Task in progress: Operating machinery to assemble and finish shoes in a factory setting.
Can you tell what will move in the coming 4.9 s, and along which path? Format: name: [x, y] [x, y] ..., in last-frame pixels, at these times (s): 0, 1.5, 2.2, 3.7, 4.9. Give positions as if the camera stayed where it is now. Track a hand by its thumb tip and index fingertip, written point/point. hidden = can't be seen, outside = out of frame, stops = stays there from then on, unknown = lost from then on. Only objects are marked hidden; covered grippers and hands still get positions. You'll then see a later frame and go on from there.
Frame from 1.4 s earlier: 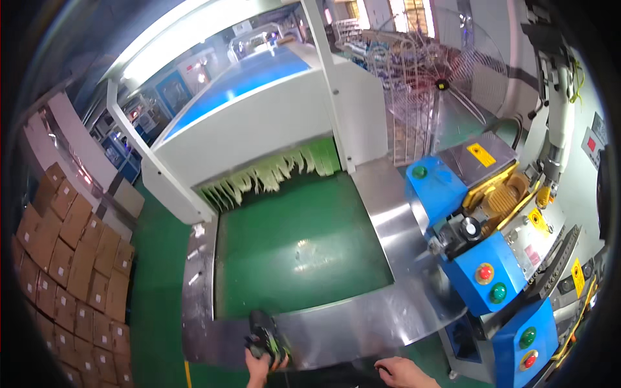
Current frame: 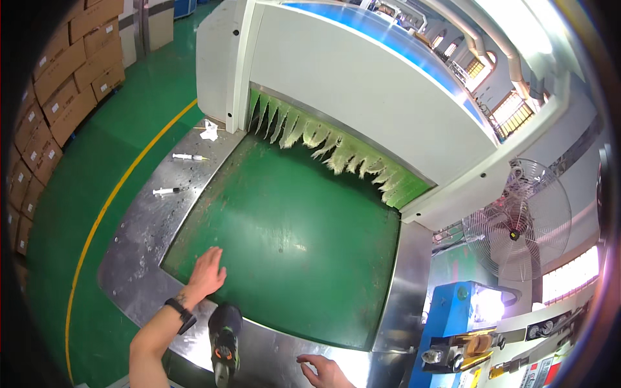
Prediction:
black sneaker with green and orange trim: hidden [312, 309] outside outside outside
left hand: [223, 269]/[219, 251] [243, 245]/[237, 230] outside outside outside
right hand: [306, 363]/[302, 356] [327, 329]/[326, 326] outside outside outside

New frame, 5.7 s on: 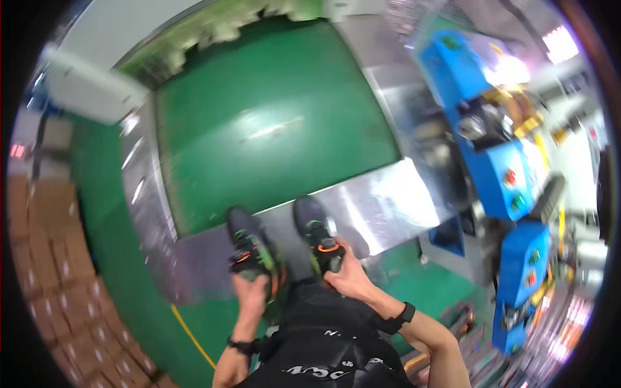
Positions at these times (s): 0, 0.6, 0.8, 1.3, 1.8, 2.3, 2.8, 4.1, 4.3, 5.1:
black sneaker with green and orange trim: [319, 236] outside outside outside outside outside outside outside outside hidden
black sneaker with green and orange trim: [252, 252] [387, 360] outside outside outside outside outside outside outside hidden
left hand: [265, 276]/[252, 257] [344, 379]/[412, 333] outside outside unknown
right hand: [328, 276]/[335, 246] outside outside outside outside outside outside outside outside outside

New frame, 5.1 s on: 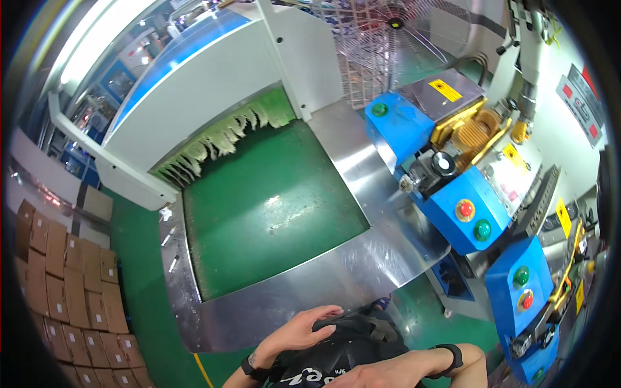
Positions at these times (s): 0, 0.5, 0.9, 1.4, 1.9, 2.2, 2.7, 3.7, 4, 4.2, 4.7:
black sneaker with green and orange trim: hidden hidden hidden hidden hidden hidden [571, 286] [575, 281] [514, 342] [337, 313] [229, 334]
left hand: [333, 327]/[339, 309] [324, 325]/[325, 306] [312, 314]/[313, 297] [313, 308]/[317, 292] [305, 323]/[307, 307] [298, 325]/[296, 309] [303, 304]/[299, 300] [364, 300]/[357, 295] [370, 290]/[370, 277] [315, 265]/[342, 250] [186, 331]/[203, 297]
right hand: outside outside [271, 380]/outside [257, 321]/[272, 329] outside [291, 324]/[286, 313] [347, 328]/[350, 321] [570, 294]/[567, 299] [526, 363]/[525, 360] [384, 348]/[407, 329] [342, 323]/[342, 294]

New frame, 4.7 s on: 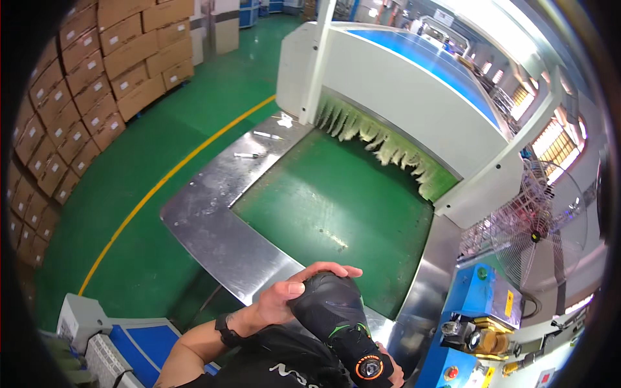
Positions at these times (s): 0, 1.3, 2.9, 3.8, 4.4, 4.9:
black sneaker with green and orange trim: [342, 328] [280, 263] [237, 262] stops
left hand: [302, 284]/[348, 274] [281, 281]/[275, 265] [284, 308]/[289, 298] [290, 309]/[295, 301] [288, 310]/[295, 303] [280, 315]/[284, 305]
right hand: [353, 369]/[375, 352] [293, 301]/[289, 297] [530, 358]/[545, 343] [532, 362]/[545, 351] [528, 362]/[540, 352] [357, 329]/[364, 320]

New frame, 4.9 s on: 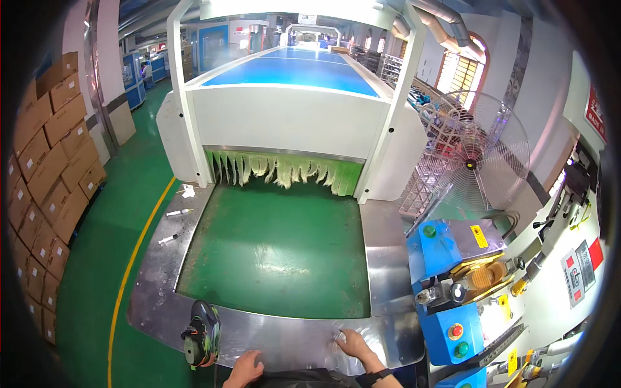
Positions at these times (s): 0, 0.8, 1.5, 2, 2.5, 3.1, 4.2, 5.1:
black sneaker with green and orange trim: hidden hidden hidden [287, 157] [262, 252] [348, 321] outside outside
left hand: [262, 363]/[260, 353] [265, 337]/[256, 323] [232, 256]/[228, 247] [231, 260]/[229, 251] [230, 256]/[227, 247] [329, 320]/[341, 314] outside outside/[388, 387]
right hand: [338, 342]/[341, 331] [342, 348]/[347, 342] [284, 244]/[290, 234] [273, 166]/[273, 163] [280, 259]/[286, 257] [344, 374]/[374, 357] outside [430, 380]/[459, 366]

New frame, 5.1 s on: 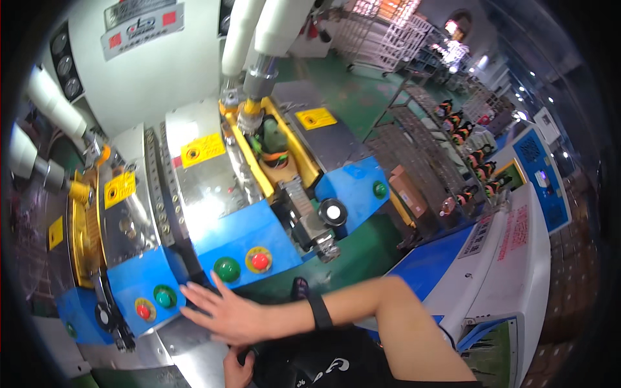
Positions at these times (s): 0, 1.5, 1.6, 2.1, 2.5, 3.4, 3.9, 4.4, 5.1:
plastic bottle of amber drink: [447, 206] [447, 206] [447, 206] hidden hidden [442, 163] [460, 148] [453, 137] [445, 137]
left hand: [254, 354]/[245, 341] [454, 187]/[455, 179] [445, 179]/[444, 172] [369, 205]/[365, 202] [392, 188]/[387, 187] [431, 163]/[439, 158] [458, 151]/[463, 148] [447, 142]/[453, 140] [438, 144]/[444, 139]
right hand: [219, 335]/[190, 305] [449, 207]/[448, 206] [438, 215]/[436, 217] [419, 233]/[421, 232] [419, 225]/[419, 229] [446, 165]/[446, 171] [471, 147]/[475, 151] [463, 134]/[463, 141] [457, 136]/[456, 150]

